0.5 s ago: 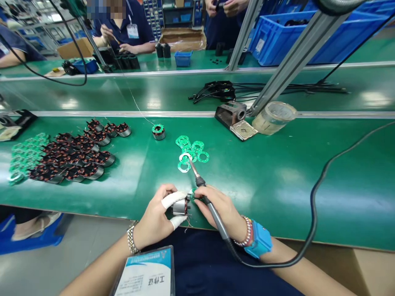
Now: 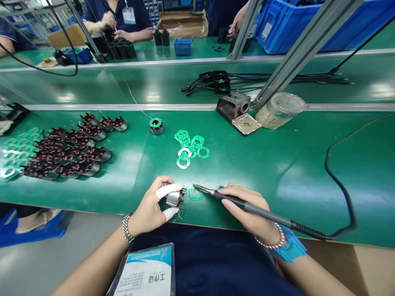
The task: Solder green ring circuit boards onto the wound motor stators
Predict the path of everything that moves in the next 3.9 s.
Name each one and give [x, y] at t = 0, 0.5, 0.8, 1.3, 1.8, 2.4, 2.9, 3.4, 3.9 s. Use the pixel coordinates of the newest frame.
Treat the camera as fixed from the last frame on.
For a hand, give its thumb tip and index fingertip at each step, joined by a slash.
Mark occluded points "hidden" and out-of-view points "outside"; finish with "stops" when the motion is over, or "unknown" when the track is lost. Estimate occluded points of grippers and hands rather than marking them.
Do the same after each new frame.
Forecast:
soldering iron: [254, 210] [250, 211] [250, 207] [248, 207] [248, 208] [249, 206] [219, 201] [232, 195] [217, 195]
wound motor stator: [175, 198] [174, 198] [174, 197] [174, 197] [174, 197] [175, 198] [173, 195] [188, 195] [187, 195]
green ring circuit board: [196, 194] [196, 194] [196, 194] [196, 194] [196, 194] [196, 194] [197, 191] [203, 191] [194, 191]
left hand: [176, 205]/[183, 188] [176, 205]/[183, 187] [176, 205]/[182, 187] [176, 205]/[183, 187] [176, 204]/[183, 187] [176, 204]/[183, 188] [179, 207]/[178, 185] [194, 209]/[189, 182] [191, 205]/[187, 183]
right hand: [223, 197]/[217, 195] [219, 198]/[212, 198] [220, 198]/[215, 198] [218, 199]/[212, 198] [218, 200]/[212, 200] [224, 195]/[218, 189] [209, 193]/[201, 188] [204, 199]/[209, 177] [193, 199]/[194, 174]

